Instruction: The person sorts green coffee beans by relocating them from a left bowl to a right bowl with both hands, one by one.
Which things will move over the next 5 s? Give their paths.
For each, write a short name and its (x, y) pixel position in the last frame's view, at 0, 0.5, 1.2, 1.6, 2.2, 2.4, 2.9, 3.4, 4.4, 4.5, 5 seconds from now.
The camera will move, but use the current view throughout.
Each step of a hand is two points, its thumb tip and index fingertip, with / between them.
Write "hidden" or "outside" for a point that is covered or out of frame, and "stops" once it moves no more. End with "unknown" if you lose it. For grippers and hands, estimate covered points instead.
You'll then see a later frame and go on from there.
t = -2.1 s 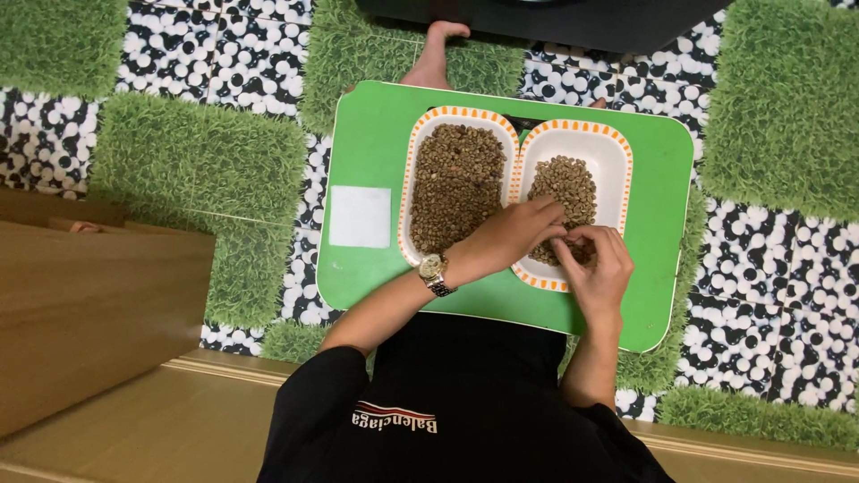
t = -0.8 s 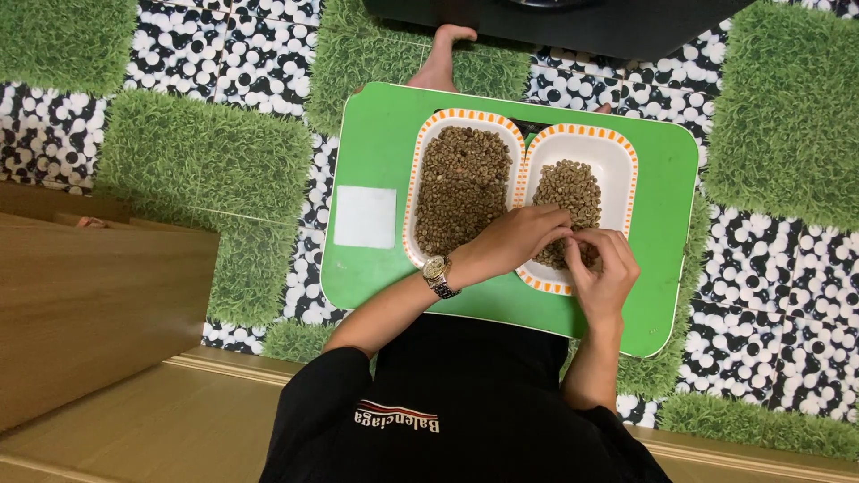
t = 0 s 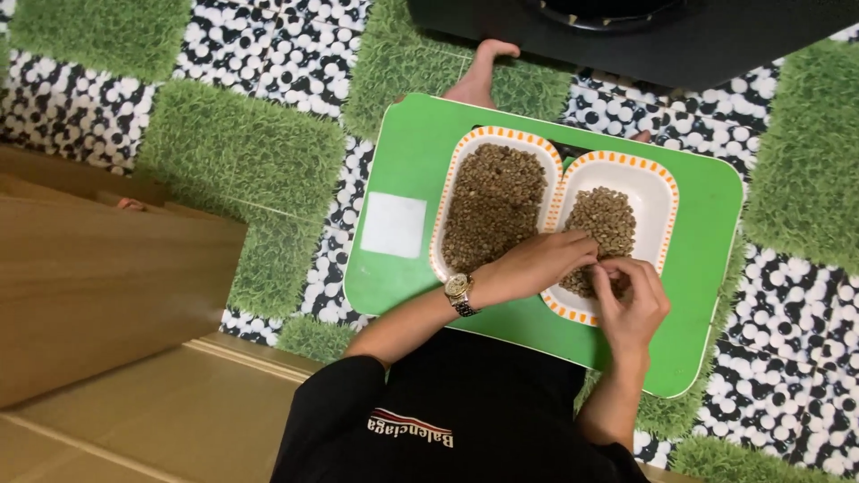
green coffee bean: hidden hidden hidden (498, 219) (510, 224) (520, 220) hidden hidden hidden hidden hidden
green coffee bean: hidden hidden hidden hidden hidden hidden (560, 244) (616, 276) hidden hidden hidden
left hand: (592, 252)/(589, 265) (582, 243)/(590, 238) (486, 228)/(480, 222) (494, 222)/(497, 220) (505, 225)/(509, 230) (515, 218)/(521, 226) (559, 244)/(557, 242) (603, 267)/(600, 271) (505, 209)/(507, 194) (495, 206)/(496, 192) (500, 201)/(501, 192)
right hand: (597, 265)/(604, 268) (608, 267)/(616, 271) (589, 268)/(595, 270) (561, 258)/(567, 257) (514, 224)/(511, 217) (523, 221)/(522, 215) (602, 251)/(611, 247) (613, 279)/(619, 278) (608, 262)/(615, 256) (601, 260)/(609, 254) (580, 260)/(587, 252)

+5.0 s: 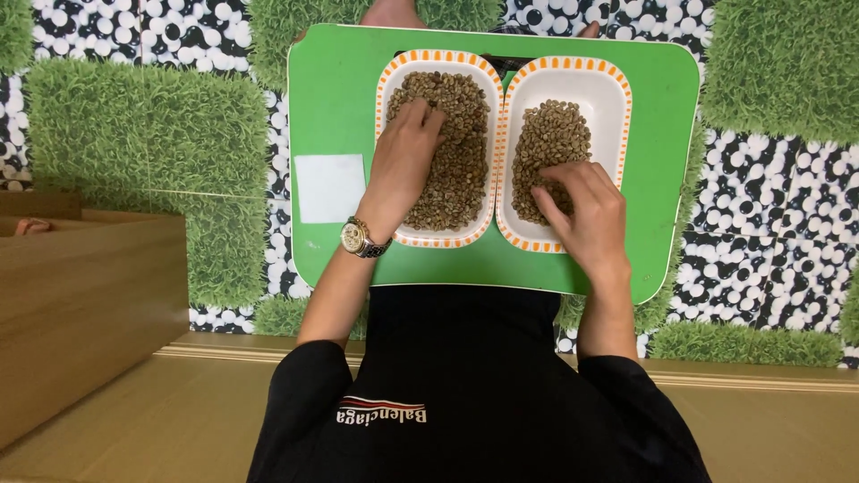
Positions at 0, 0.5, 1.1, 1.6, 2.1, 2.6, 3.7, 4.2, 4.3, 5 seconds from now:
green coffee bean: hidden hidden hidden (522, 202) (556, 193) hidden hidden hidden hidden hidden
green coffee bean: hidden hidden hidden hidden hidden hidden (460, 215) (508, 211) (541, 207) hidden
green coffee bean: hidden hidden hidden hidden hidden hidden hidden hidden (496, 208) (575, 212)
left hand: (438, 134)/(438, 122) (430, 128)/(438, 127) (450, 154)/(456, 153) (510, 198)/(521, 198) (490, 145)/(496, 143) (456, 131)/(453, 117) (456, 217)/(463, 212) (477, 218)/(482, 212) (492, 211)/(498, 203) (552, 215)/(582, 203)
right hand: (537, 185)/(544, 174) (535, 192)/(541, 178) (522, 189)/(523, 181) (528, 203)/(527, 198) (559, 193)/(564, 189) (551, 193)/(557, 185) (461, 215)/(465, 208) (507, 210)/(514, 208) (542, 206)/(549, 204) (570, 212)/(570, 213)

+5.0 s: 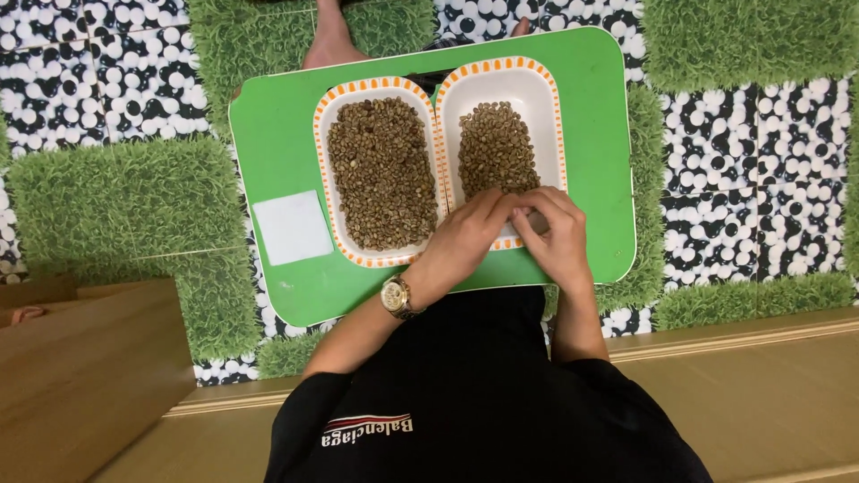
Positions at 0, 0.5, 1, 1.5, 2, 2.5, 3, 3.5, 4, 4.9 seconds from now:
green coffee bean: (517, 207) (514, 186) hidden hidden hidden hidden hidden hidden hidden hidden
green coffee bean: hidden hidden hidden hidden hidden (364, 216) (363, 218) (434, 209) hidden hidden
left hand: (495, 213)/(517, 197) (449, 204)/(464, 191) (357, 237)/(342, 220) (360, 223)/(360, 215) (357, 218)/(362, 215) (351, 217)/(357, 217) (348, 216)/(357, 215) (356, 219)/(360, 221) (415, 234)/(422, 232) (372, 197)/(371, 188)
right hand: (514, 208)/(514, 208) (515, 191)/(519, 184) (454, 207)/(457, 201) (405, 222)/(408, 210) (370, 221)/(374, 213) (370, 220)/(376, 213) (367, 217)/(376, 215) (435, 210)/(441, 206) (464, 219)/(466, 215) (488, 195)/(494, 196)

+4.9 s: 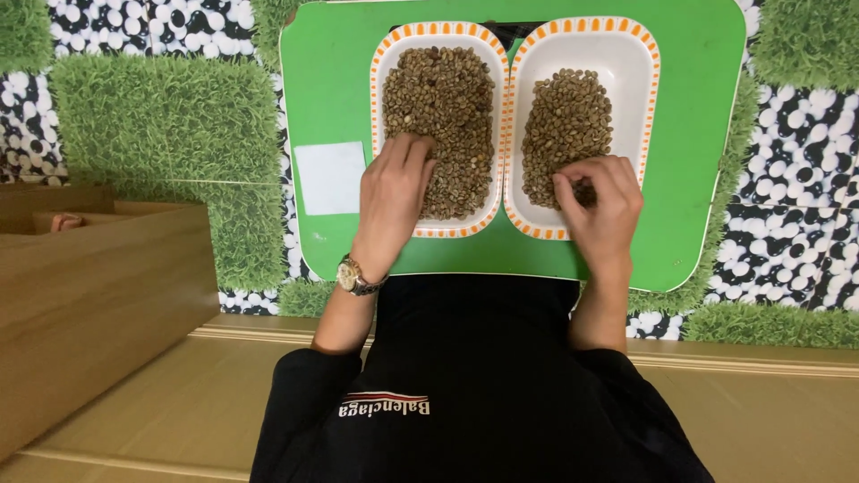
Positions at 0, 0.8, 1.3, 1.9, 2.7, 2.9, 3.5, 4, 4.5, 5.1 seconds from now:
green coffee bean: hidden hidden (478, 201) (490, 201) (493, 212) (508, 202) hidden hidden hidden hidden
green coffee bean: hidden hidden hidden hidden hidden hidden hidden hidden (484, 204) (524, 192)
left hand: (433, 155)/(434, 145) (466, 186)/(475, 185) (474, 198)/(472, 207) (475, 206)/(486, 203) (488, 214)/(500, 208) (466, 195)/(469, 188) (414, 167)/(414, 155) (412, 164)/(415, 161) (476, 202)/(478, 198) (503, 211)/(503, 205)
right hand: (558, 172)/(564, 174) (516, 191)/(519, 186) (479, 201)/(479, 197) (492, 196)/(493, 197) (490, 214)/(492, 213) (511, 198)/(513, 196) (541, 181)/(545, 172) (541, 180)/(544, 175) (489, 207)/(493, 193) (532, 192)/(529, 188)

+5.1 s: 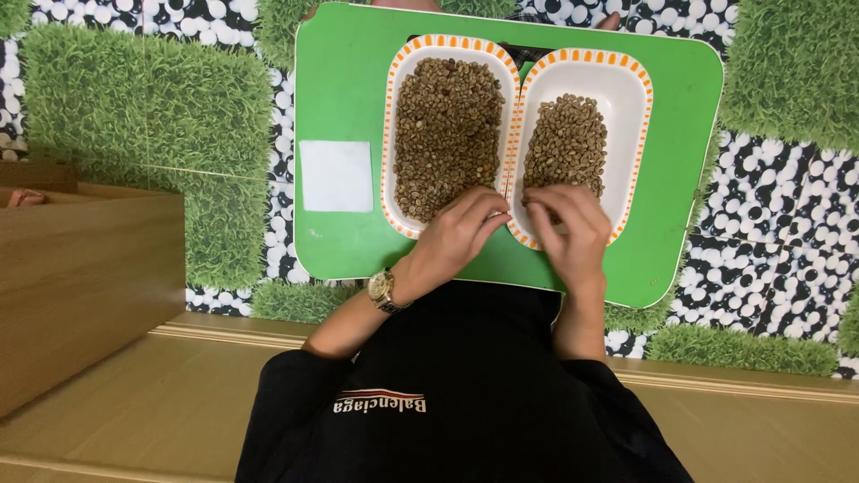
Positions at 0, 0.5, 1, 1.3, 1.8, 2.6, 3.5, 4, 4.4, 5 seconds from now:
green coffee bean: hidden hidden hidden hidden hidden (492, 198) (565, 167) hidden hidden hidden
left hand: (508, 215)/(508, 210) (497, 189)/(519, 171) (460, 149)/(458, 146) (458, 146)/(452, 153) (465, 174)/(452, 175) (488, 201)/(481, 194) (438, 158)/(428, 148) (422, 164)/(432, 155) stops
right hand: (534, 200)/(531, 196) (564, 186)/(570, 182) (497, 168)/(506, 160) (478, 149)/(484, 148) (493, 161)/(507, 159) (499, 198)/(501, 193) (568, 171)/(576, 171) (481, 174)/(489, 157) (462, 165)/(468, 146) (463, 161)/(463, 154)

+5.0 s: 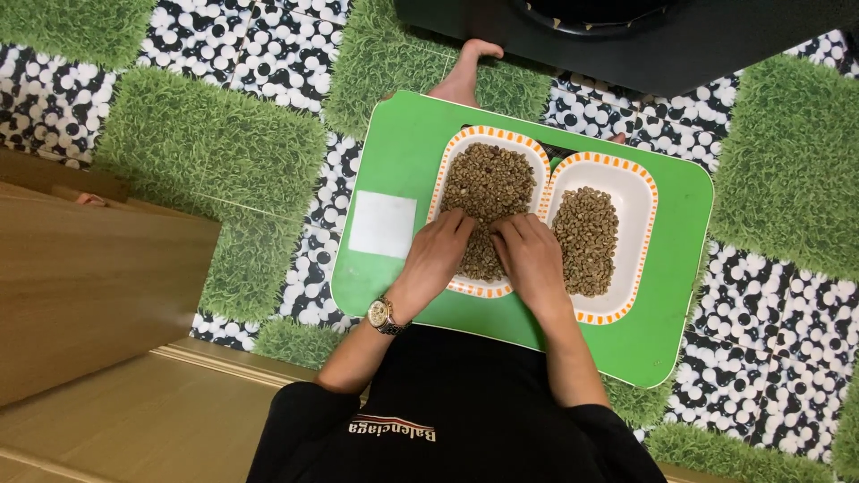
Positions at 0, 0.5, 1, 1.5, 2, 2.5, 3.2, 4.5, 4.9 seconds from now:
green coffee bean: hidden hidden hidden hidden (487, 231) (485, 235) (490, 245) (576, 252) hidden
left hand: (459, 231)/(472, 226) (462, 232)/(473, 225) (470, 236)/(482, 229) (471, 237)/(481, 231) (470, 237)/(482, 231) (476, 242)/(490, 234) (484, 243)/(490, 241) (455, 235)/(446, 229) (461, 227)/(452, 223)
right hand: (493, 234)/(493, 229) (494, 234)/(493, 229) (493, 233)/(492, 228) (492, 234)/(491, 229) (495, 235)/(489, 227) (492, 243)/(486, 228) (493, 249)/(493, 237) (576, 254)/(583, 255) (572, 250)/(577, 250)

